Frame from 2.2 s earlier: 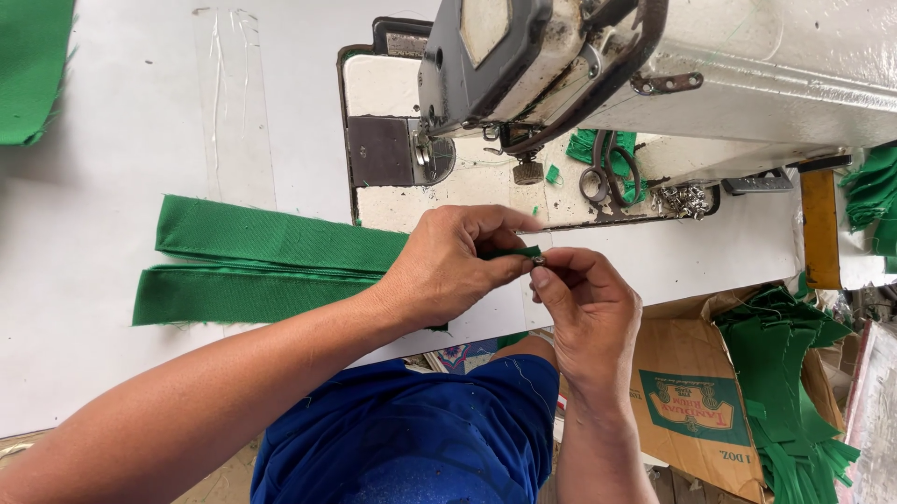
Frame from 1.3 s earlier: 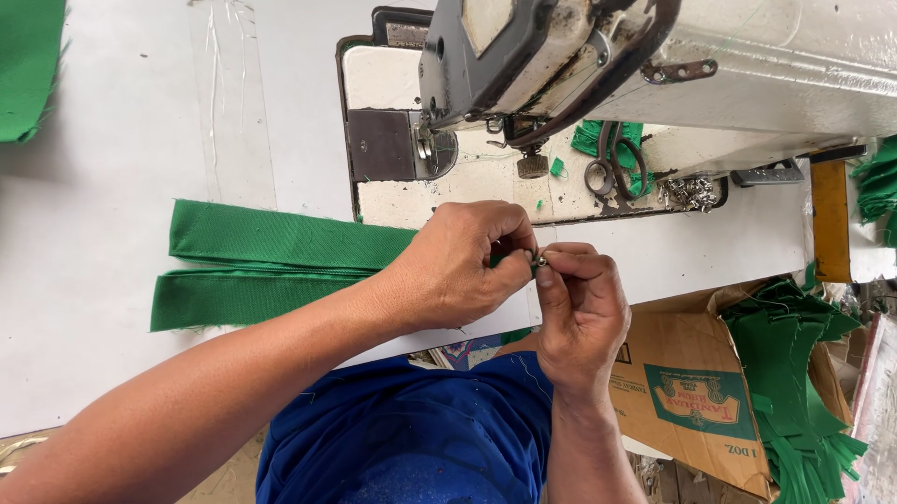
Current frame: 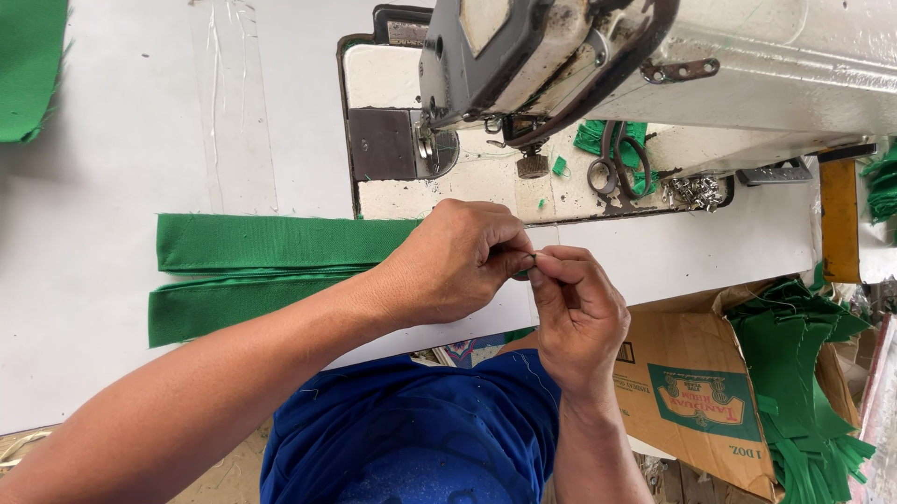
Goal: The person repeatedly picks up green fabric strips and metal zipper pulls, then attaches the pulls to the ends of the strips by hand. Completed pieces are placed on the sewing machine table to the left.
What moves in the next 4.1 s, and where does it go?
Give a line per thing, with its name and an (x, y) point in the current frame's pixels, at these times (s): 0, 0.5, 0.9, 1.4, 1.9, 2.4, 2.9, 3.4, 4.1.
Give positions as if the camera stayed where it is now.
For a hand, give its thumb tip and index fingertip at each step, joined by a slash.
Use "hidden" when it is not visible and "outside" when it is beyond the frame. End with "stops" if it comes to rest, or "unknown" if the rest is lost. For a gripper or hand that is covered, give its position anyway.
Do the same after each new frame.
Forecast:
green fabric zipper strip: (325, 270) (329, 272) (315, 271) (322, 283) (337, 289) (357, 293) (351, 290) (386, 244) (336, 226)
metal zipper pull: (533, 260) (541, 255) (529, 244) (515, 267) (504, 286) (502, 285) (505, 281) (365, 240) (149, 177)
left hand: (526, 251)/(526, 265) (524, 241)/(526, 251) (517, 238)/(521, 246) (505, 302)/(492, 296) (496, 287)/(494, 285) (494, 283)/(488, 280) (498, 279)/(485, 283) (354, 241)/(329, 246) (127, 177)/(132, 236)
right hand: (542, 269)/(542, 264) (550, 262)/(553, 249) (542, 261)/(532, 254) (524, 292)/(537, 267) (537, 317)/(529, 300) (524, 340)/(516, 304) (511, 335)/(507, 289) (520, 339)/(518, 298) (448, 370)/(456, 280)

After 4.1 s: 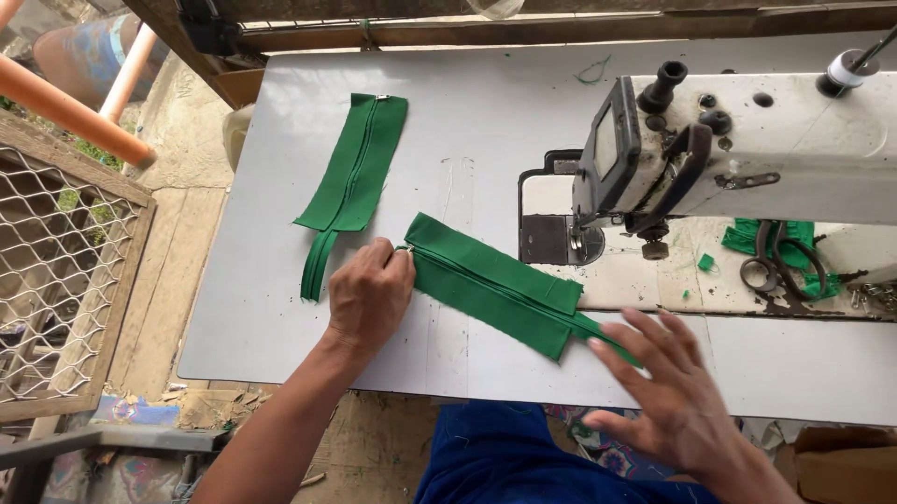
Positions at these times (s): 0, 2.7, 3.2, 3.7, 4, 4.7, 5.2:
green fabric zipper strip: (505, 290) hidden (410, 181) stops
metal zipper pull: (406, 249) hidden hidden hidden (404, 88) stops
green fabric zipper strip: hidden hidden outside outside outside (484, 355) (496, 339)
right hand: (583, 421)/(594, 342) outside outside outside outside (656, 374)/(651, 365) (846, 299)/(849, 297)

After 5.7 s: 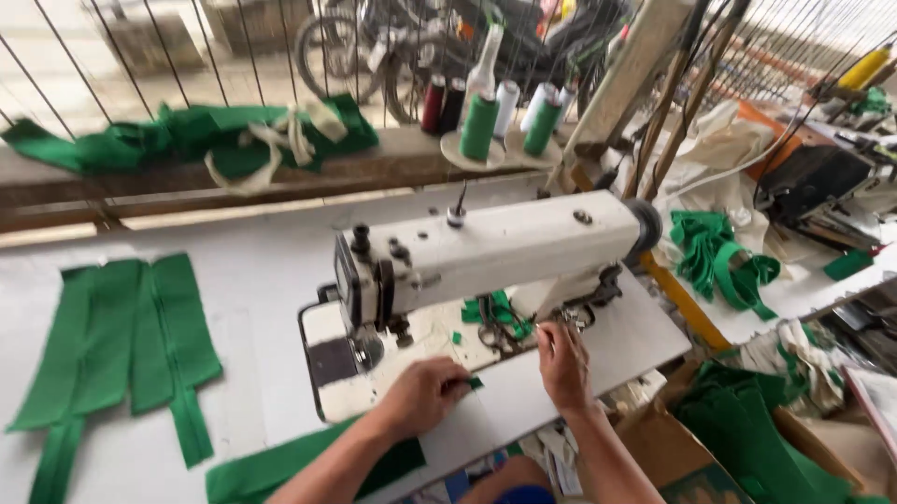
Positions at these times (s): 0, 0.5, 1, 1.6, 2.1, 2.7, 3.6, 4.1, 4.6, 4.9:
green fabric zipper strip: (315, 465) (415, 417) (317, 462) (306, 472) (359, 466) (345, 466) stops
metal zipper pull: (538, 328) (461, 363) (459, 365) (460, 362) (467, 371) (468, 365) (473, 376) (470, 377) (475, 387) (475, 377)
left hand: (467, 389)/(472, 386) (452, 373)/(455, 370) (458, 361)/(459, 365) (453, 370)/(457, 359) (456, 379)/(458, 374) (458, 365)/(462, 366) (465, 384)/(467, 374) (461, 385)/(467, 375) (468, 394)/(474, 383) (468, 385)/(470, 372)
right hand: (543, 336)/(541, 333) (464, 365)/(462, 363) (463, 374)/(461, 363) (464, 360)/(463, 357) (476, 366)/(473, 359) (471, 370)/(467, 369) (482, 378)/(477, 371) (478, 379)/(473, 372) (480, 390)/(480, 366) (474, 389)/(481, 373)

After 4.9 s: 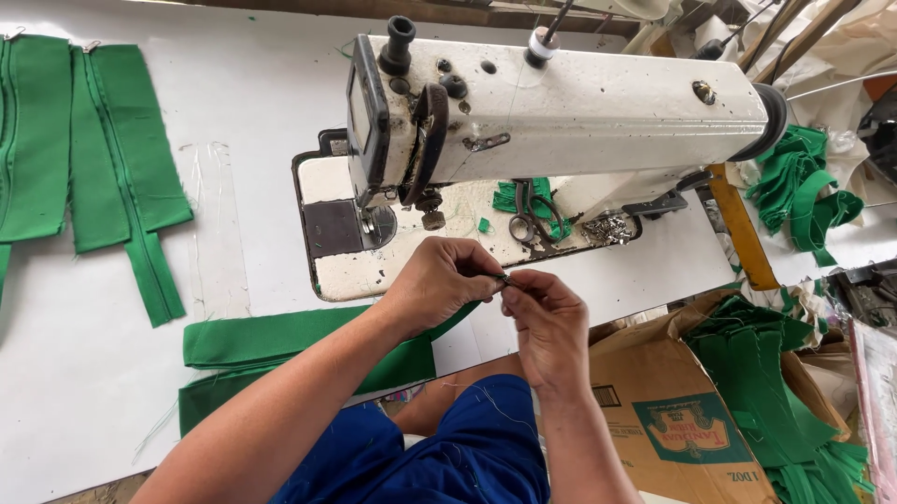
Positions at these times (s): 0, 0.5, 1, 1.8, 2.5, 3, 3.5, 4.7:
left hand: (496, 288)/(500, 274) (508, 277)/(508, 270) (491, 283)/(497, 283) (490, 290)/(487, 291) (487, 283)/(492, 289) stops
right hand: (501, 294)/(512, 276) (517, 282)/(519, 271) (516, 283)/(514, 277) (505, 288)/(498, 286) (506, 287)/(502, 282) (499, 291)/(502, 289) (511, 298)/(507, 296) (507, 288)/(501, 293)

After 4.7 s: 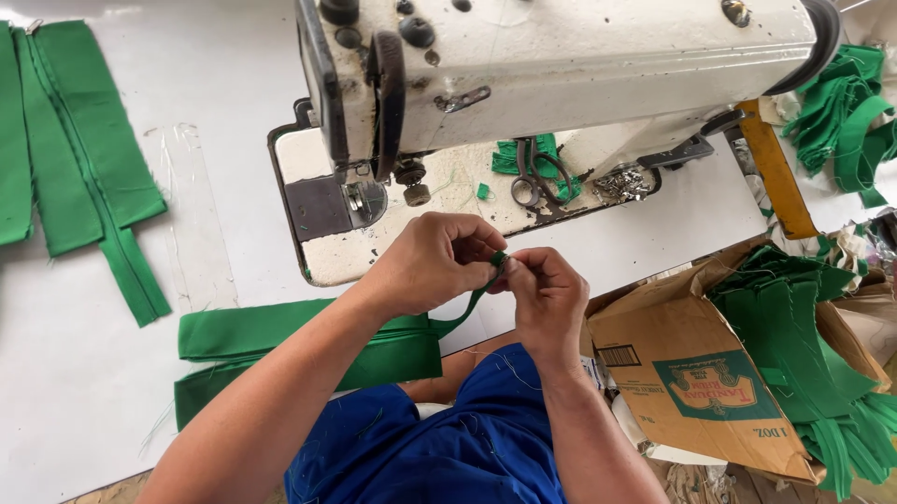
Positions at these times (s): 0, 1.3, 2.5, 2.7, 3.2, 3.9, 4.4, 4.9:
metal zipper pull: (505, 262) (502, 263) (493, 270) (489, 275) (504, 283) (496, 258) (489, 274) (488, 277)
left hand: (484, 269)/(500, 259) (498, 267)/(494, 262) (483, 276)/(481, 285) (477, 270)/(477, 276) (491, 279)/(490, 283) (488, 265)/(486, 260) (481, 275)/(489, 272) (483, 279)/(486, 274)
right hand: (511, 260)/(504, 266) (509, 264)/(503, 268) (501, 271)/(493, 277) (496, 274)/(490, 280) (507, 290)/(505, 291) (501, 266)/(504, 249) (494, 283)/(517, 257) (493, 287)/(519, 269)

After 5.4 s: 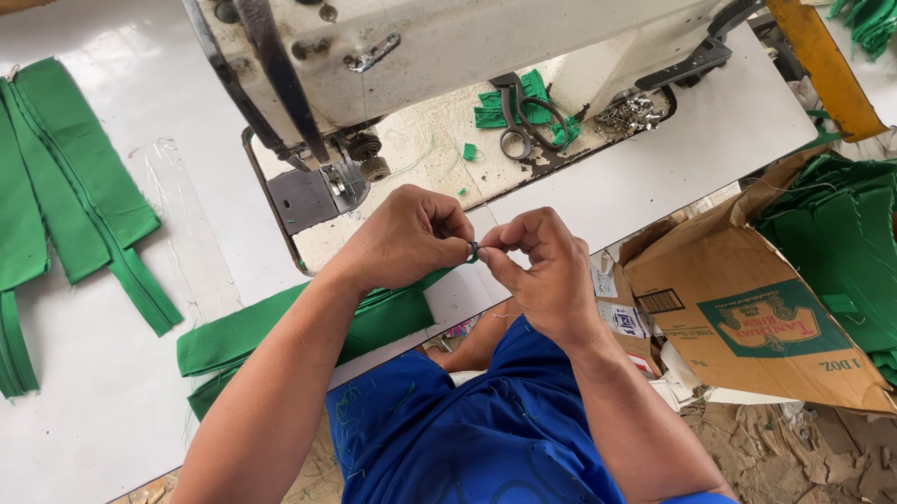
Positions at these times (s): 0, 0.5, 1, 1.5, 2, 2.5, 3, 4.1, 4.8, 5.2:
green fabric zipper strip: (325, 332) (330, 330) (335, 328) (339, 325) (341, 325) (333, 322) (346, 325) (356, 315) stops
metal zipper pull: (474, 251) (474, 247) (474, 249) (473, 244) (478, 251) (503, 259) (505, 260) (512, 260) stops
left hand: (472, 252)/(471, 251) (464, 249)/(468, 247) (465, 252)/(465, 251) (465, 250)/(465, 250) (474, 255)/(471, 256) (498, 255)/(491, 260) (501, 255)/(491, 265) (503, 280)/(501, 268) (495, 293)/(499, 270) (496, 295)/(497, 278)
right hand: (481, 253)/(505, 244) (473, 258)/(489, 241) (475, 257)/(481, 252) (481, 250)/(483, 246) (481, 257)/(486, 241) (535, 267)/(529, 253) (526, 312)/(511, 274) (516, 311)/(507, 274) (517, 314)/(512, 269) (519, 317)/(512, 269)

